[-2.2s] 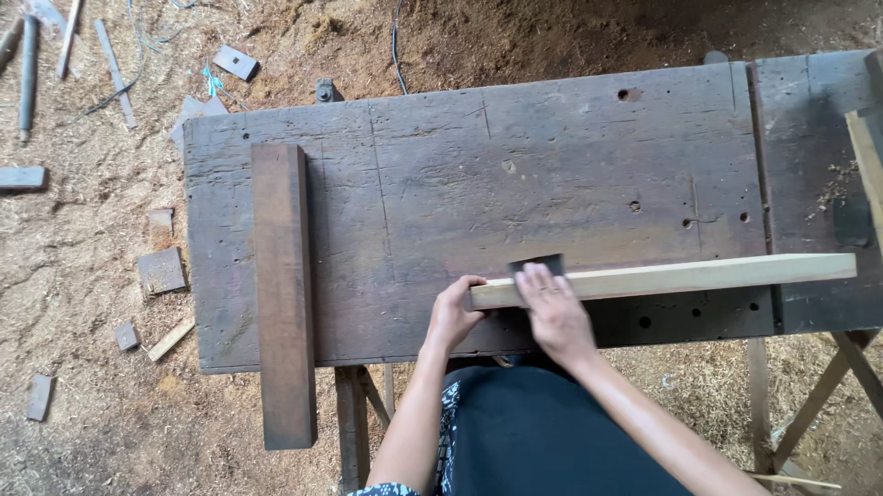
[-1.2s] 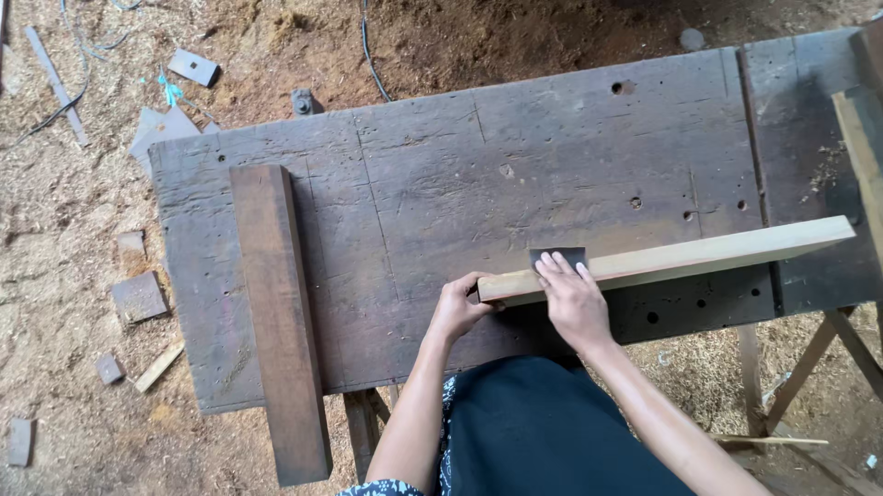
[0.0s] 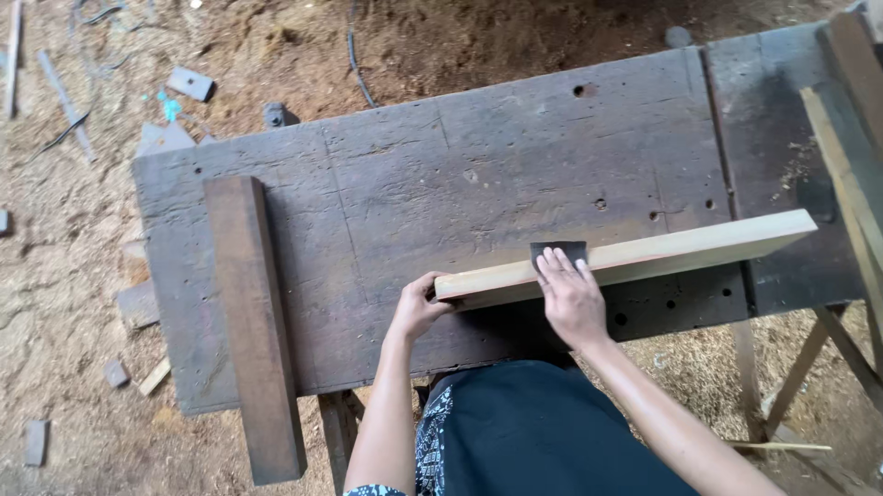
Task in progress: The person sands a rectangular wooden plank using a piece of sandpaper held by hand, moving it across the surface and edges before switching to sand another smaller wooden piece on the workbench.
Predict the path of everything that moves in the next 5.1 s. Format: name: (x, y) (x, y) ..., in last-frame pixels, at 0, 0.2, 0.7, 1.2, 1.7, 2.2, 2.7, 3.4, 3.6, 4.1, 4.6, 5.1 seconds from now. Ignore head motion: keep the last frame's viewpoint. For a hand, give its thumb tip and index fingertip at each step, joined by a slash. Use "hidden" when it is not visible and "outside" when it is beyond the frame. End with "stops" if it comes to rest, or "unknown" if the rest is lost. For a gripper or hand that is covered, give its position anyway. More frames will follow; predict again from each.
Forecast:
light wooden plank: (625, 263) (626, 261) (619, 259) (626, 258) (587, 280) (549, 284) (541, 279) (534, 293) (514, 294) (528, 285) (516, 285) (516, 283)
dark sandpaper piece: (559, 256) (464, 275) (495, 258) (564, 251) (558, 270) (531, 255) (523, 246) (521, 283) (501, 273) (514, 271) (533, 287) (603, 268)
left hand: (454, 307)/(451, 280) (457, 306)/(452, 279) (457, 301)/(449, 276) (505, 299)/(496, 256) (467, 316)/(459, 291) (454, 332)/(450, 273) (478, 304)/(498, 261) (479, 332)/(488, 266) (467, 340)/(468, 269) (471, 328)/(481, 259) (469, 332)/(471, 259) (464, 329)/(466, 262)
right hand: (541, 275)/(536, 254) (473, 306)/(456, 284) (506, 292)/(491, 268) (565, 285)/(552, 254) (565, 304)/(550, 275) (544, 282)/(529, 264) (538, 269)/(522, 256) (521, 308)/(516, 288) (491, 300)/(493, 263) (532, 295)/(519, 262) (550, 310)/(529, 282) (589, 289)/(583, 264)

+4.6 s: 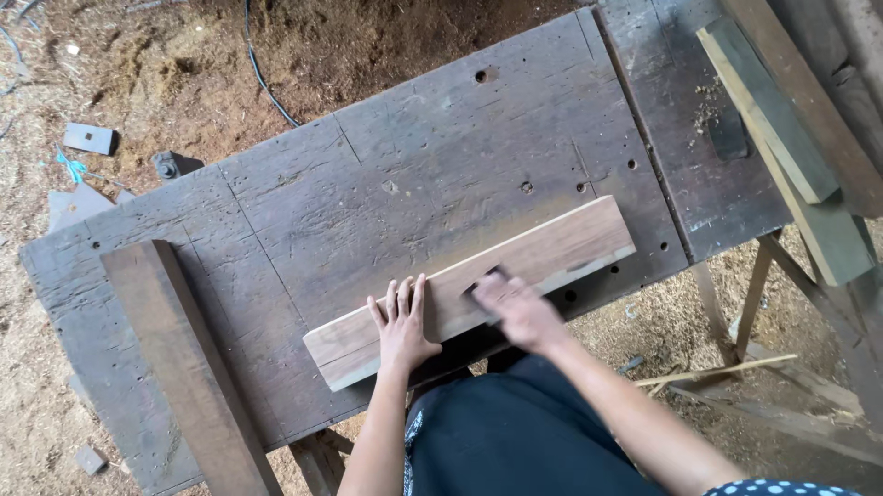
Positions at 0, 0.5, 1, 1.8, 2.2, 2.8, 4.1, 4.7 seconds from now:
dark sandpaper piece: (487, 291) (553, 254) (523, 252) (511, 258) (529, 248) (563, 232) (565, 242) (587, 214)
left hand: (434, 349)/(418, 276) (428, 347)/(413, 282) (447, 355)/(424, 287) (483, 319)/(452, 278) (492, 316)/(459, 275) (472, 325)/(452, 277) (456, 346)/(448, 278) (456, 348)/(451, 279)
right hand: (509, 309)/(482, 286) (544, 278)/(533, 254) (521, 271)/(513, 263) (512, 285)/(499, 258) (531, 275)/(518, 248) (561, 250)/(552, 230) (560, 260)/(544, 257) (573, 237)/(566, 230)

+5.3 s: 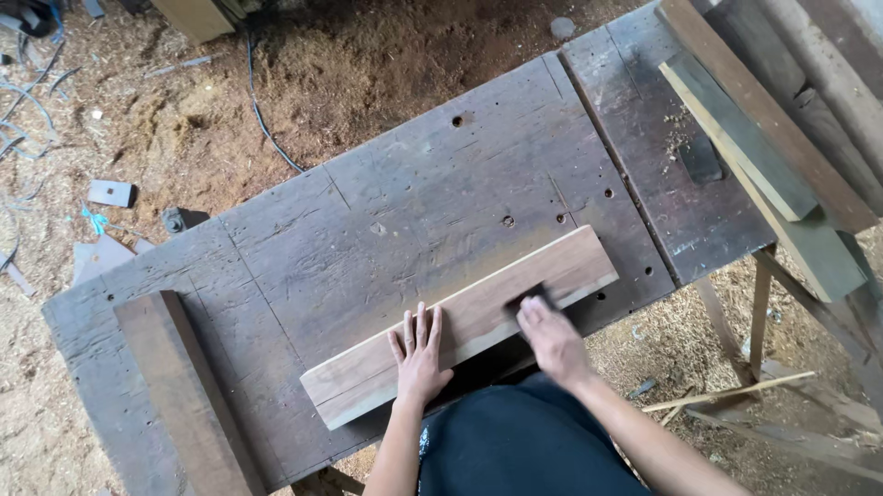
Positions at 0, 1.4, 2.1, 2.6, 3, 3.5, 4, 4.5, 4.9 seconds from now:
dark sandpaper piece: (527, 304) (591, 251) (540, 273) (527, 277) (530, 288) (540, 267) (497, 290) (490, 286) (496, 294)
left hand: (446, 374)/(436, 308) (486, 343)/(471, 299) (477, 338)/(454, 298) (459, 342)/(432, 306) (455, 343)/(429, 308) (471, 338)/(449, 299) (468, 338)/(441, 301) (479, 343)/(454, 301) (486, 339)/(463, 296)
right hand: (537, 319)/(528, 305) (574, 267)/(596, 241) (542, 287)/(527, 265) (532, 299)/(512, 273) (498, 324)/(487, 298) (527, 291)/(537, 257) (509, 305)/(488, 283) (499, 311)/(488, 280) (514, 317)/(485, 300)

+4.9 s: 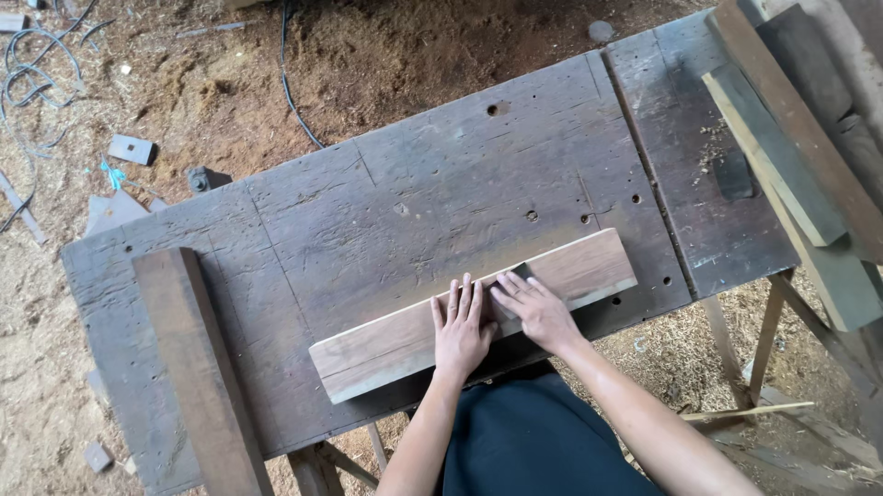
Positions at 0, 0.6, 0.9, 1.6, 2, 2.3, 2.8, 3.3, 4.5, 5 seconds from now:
dark sandpaper piece: (509, 282) (591, 264) (619, 263) (592, 250) (596, 253) (545, 277) (593, 245) (574, 276) (554, 281) (587, 255)
left hand: (494, 327)/(476, 282) (500, 321)/(485, 275) (512, 337)/(501, 274) (489, 345)/(498, 274) (488, 346)/(496, 272) (490, 343)/(500, 274) (489, 344)/(498, 274) (495, 342)/(499, 277) (471, 358)/(464, 290) (457, 355)/(459, 287)
right hand: (525, 307)/(497, 287) (569, 278)/(572, 253) (597, 270)/(602, 248) (566, 263)/(569, 243) (564, 271)/(564, 254) (536, 305)/(530, 282) (577, 265)/(581, 251) (557, 295)/(548, 287) (551, 304)/(535, 289) (561, 270)/(564, 248)

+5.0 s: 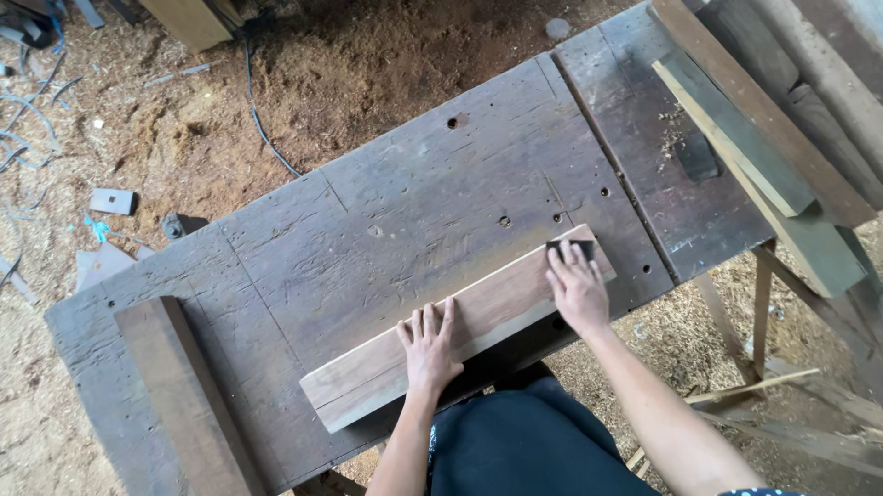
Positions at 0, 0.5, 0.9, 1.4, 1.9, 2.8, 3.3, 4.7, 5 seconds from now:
light wooden plank: (459, 328) (461, 320) (459, 316) (467, 312) (477, 321) (467, 314) (462, 323) (465, 309) (464, 308)
dark sandpaper piece: (570, 252) (530, 272) (497, 285) (508, 287) (505, 287) (442, 315) (442, 324) (541, 254) (561, 242)
left hand: (454, 366)/(448, 298) (451, 364)/(445, 285) (449, 352)/(439, 291) (436, 352)/(442, 305) (442, 356)/(449, 314) (410, 357)/(391, 332) (398, 367)/(387, 342) (388, 367)/(387, 333) (387, 362)/(385, 334)
right hand: (547, 269)/(547, 248) (514, 300)/(510, 282) (507, 314)/(483, 289) (514, 321)/(493, 292) (503, 317)/(495, 298) (439, 353)/(425, 328) (429, 352)/(430, 322) (526, 269)/(523, 251) (531, 265)/(532, 248)

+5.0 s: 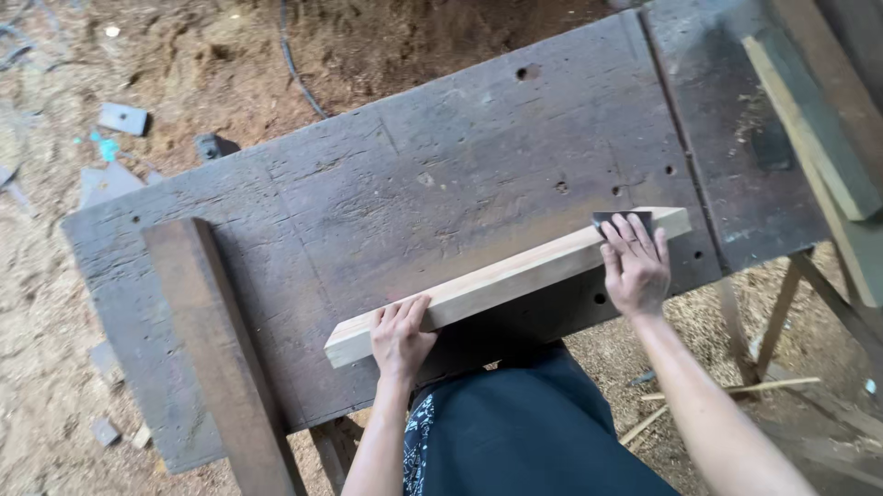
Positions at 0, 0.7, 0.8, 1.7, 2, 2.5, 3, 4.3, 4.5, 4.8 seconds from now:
dark sandpaper piece: (622, 226) (500, 264) (558, 233) (570, 232) (494, 264) (505, 276) (562, 256) (453, 304) (502, 288) (543, 274)
left hand: (421, 326)/(423, 297) (443, 313)/(421, 297) (439, 315)/(419, 300) (444, 307)/(420, 288) (445, 305)/(425, 285) (447, 313)/(423, 291) (433, 330)/(422, 300) (424, 338)/(418, 298) (447, 334)/(433, 293) (450, 328)/(431, 290)
right hand: (586, 246)/(589, 228) (495, 292)/(489, 268) (550, 256)/(542, 238) (553, 252)/(549, 235) (494, 294)/(488, 271) (503, 305)/(494, 283) (552, 285)/(547, 261) (467, 332)/(446, 305) (482, 320)/(477, 290) (520, 302)/(519, 274)

